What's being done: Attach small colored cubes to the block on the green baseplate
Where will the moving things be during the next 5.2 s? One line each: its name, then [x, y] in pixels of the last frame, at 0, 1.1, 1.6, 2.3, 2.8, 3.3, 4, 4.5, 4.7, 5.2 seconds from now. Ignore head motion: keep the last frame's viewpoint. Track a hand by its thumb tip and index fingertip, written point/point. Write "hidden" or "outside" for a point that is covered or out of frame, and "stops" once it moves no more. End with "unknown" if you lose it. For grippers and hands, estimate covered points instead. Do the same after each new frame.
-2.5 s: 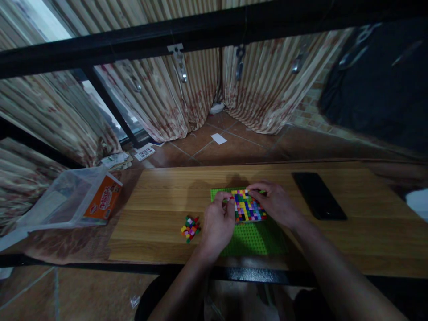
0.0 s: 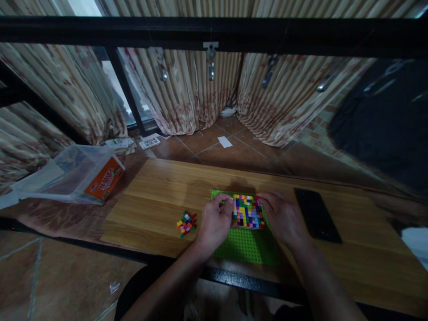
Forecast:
small white cube: hidden hidden [233, 200] [242, 204] [263, 194] [254, 198] [254, 198] [257, 198] [257, 198] hidden
left hand: [232, 200]/[235, 202] [235, 204]/[238, 203] [232, 202]/[235, 199] [239, 204]/[245, 211] [234, 202]/[237, 202] [235, 204]/[235, 195] [236, 204]/[235, 196] [235, 204]/[235, 195] [234, 204]/[235, 195] [212, 201]/[217, 201]
right hand: [260, 198]/[254, 199] [256, 199]/[251, 199] [256, 199]/[250, 194] [245, 206]/[237, 204] [266, 196]/[260, 195] [259, 198]/[253, 199] [252, 200]/[253, 198] [258, 191]/[255, 193] [255, 190]/[252, 195] [254, 194]/[252, 199]

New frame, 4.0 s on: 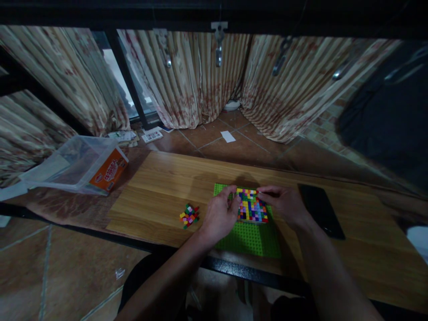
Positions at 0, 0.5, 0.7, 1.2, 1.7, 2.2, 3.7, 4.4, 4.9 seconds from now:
small yellow cube: hidden hidden hidden hidden hidden hidden [245, 192] [274, 190] [262, 193]
left hand: [239, 198]/[239, 190] [238, 198]/[238, 189] [237, 197]/[238, 189] [215, 194]/[220, 195] [189, 234]/[187, 209] [192, 211]/[191, 208] [235, 199]/[239, 203] [250, 183]/[252, 178] [233, 194]/[235, 189]
right hand: [255, 195]/[256, 192] [262, 185]/[259, 187] [259, 185]/[255, 189] [257, 189]/[255, 193] [271, 183]/[270, 185] [266, 187]/[262, 189] [252, 199]/[244, 190] [279, 190]/[272, 188] [267, 193]/[262, 192]

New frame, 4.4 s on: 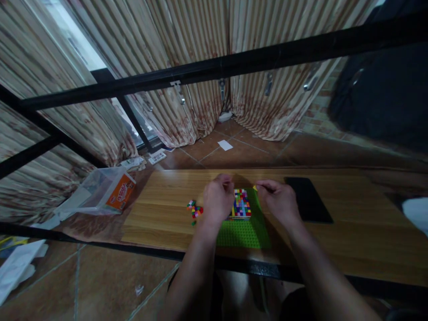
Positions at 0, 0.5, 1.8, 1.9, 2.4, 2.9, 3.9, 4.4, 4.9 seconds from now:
small yellow cube: [255, 187] [248, 192] stops
left hand: [231, 184]/[233, 179] [220, 196]/[224, 192] [226, 203]/[227, 200] [226, 203]/[227, 200] [227, 204]/[227, 201] [187, 201]/[189, 200] [194, 206]/[198, 207] [195, 203]/[198, 202] [199, 200]/[202, 200]
right hand: [257, 186]/[254, 185] [251, 190]/[249, 191] [244, 195]/[246, 192] [244, 195]/[246, 192] [244, 195]/[246, 193] [249, 194]/[250, 189] [250, 196]/[249, 194] [251, 195]/[250, 195] [252, 191]/[251, 191]

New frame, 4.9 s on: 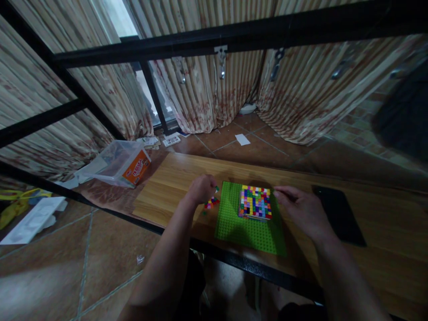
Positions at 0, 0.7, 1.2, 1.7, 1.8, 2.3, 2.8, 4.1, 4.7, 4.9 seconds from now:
small green cube: [217, 189] [261, 189] [264, 188] [267, 191] [267, 191] [284, 189] [263, 190] hidden hidden hidden
left hand: [213, 189]/[215, 190] [260, 192]/[259, 191] [264, 193]/[266, 194] [272, 192]/[267, 198] [271, 192]/[266, 197] [249, 183]/[247, 187] [248, 186]/[248, 189] [247, 186]/[247, 190] [256, 187]/[253, 188] [260, 187]/[256, 188]
right hand: [276, 192]/[273, 191] [264, 193]/[260, 186] [265, 192]/[262, 186] [267, 192]/[263, 191] [270, 191]/[265, 188] [285, 188]/[282, 187] [265, 192]/[262, 190] [263, 191]/[263, 187] [267, 188]/[266, 180] [266, 188]/[259, 179]

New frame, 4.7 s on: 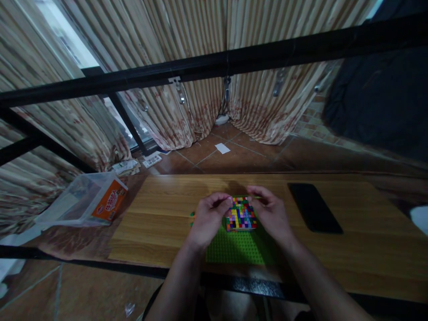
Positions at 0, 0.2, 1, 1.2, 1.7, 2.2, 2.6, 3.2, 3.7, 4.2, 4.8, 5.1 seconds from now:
small pink cube: [230, 199] [234, 199] [256, 194] [253, 196] [244, 202] [241, 200] hidden hidden hidden hidden hidden hidden
small white cube: hidden hidden hidden hidden hidden hidden hidden [229, 200] [233, 201] [250, 195] [238, 202] [239, 201]
left hand: [236, 201]/[234, 202] [238, 201]/[237, 202] [233, 198]/[233, 197] [231, 198]/[233, 197] [230, 198]/[233, 198] [228, 198]/[232, 198] [228, 198]/[232, 198] [230, 200]/[233, 196] [236, 204]/[237, 201] [228, 199]/[231, 195] [229, 208]/[230, 208] [229, 209]/[230, 209]
right hand: [248, 198]/[246, 190] [245, 200]/[238, 192] [254, 193]/[253, 190] [253, 195]/[249, 193] [245, 201]/[241, 204] [242, 201]/[242, 202] [240, 201]/[243, 199] [246, 197]/[244, 194] [236, 209]/[230, 204] [250, 197]/[246, 194] [241, 202]/[238, 201] [240, 201]/[239, 201]

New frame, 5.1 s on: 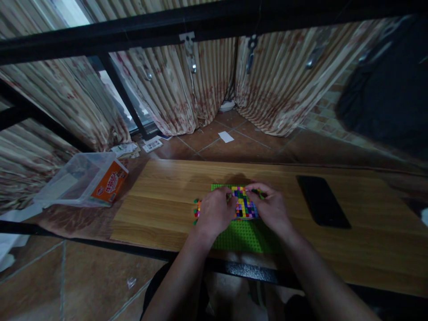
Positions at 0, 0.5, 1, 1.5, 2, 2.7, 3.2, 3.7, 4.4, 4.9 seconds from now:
left hand: [235, 197]/[235, 197] [234, 199]/[235, 199] [220, 193]/[221, 194] [188, 195]/[193, 194] [192, 201]/[195, 200] [239, 192]/[244, 194] [241, 193]/[244, 191] [239, 192]/[242, 184] [240, 193]/[243, 185] [199, 200]/[202, 196]
right hand: [247, 190]/[245, 190] [246, 190]/[250, 180] [245, 189]/[250, 178] [263, 183]/[267, 176] [264, 182]/[266, 177] [258, 183]/[257, 180] [257, 184]/[254, 182] [260, 188]/[251, 185] [258, 199]/[241, 192] [257, 199]/[243, 193]

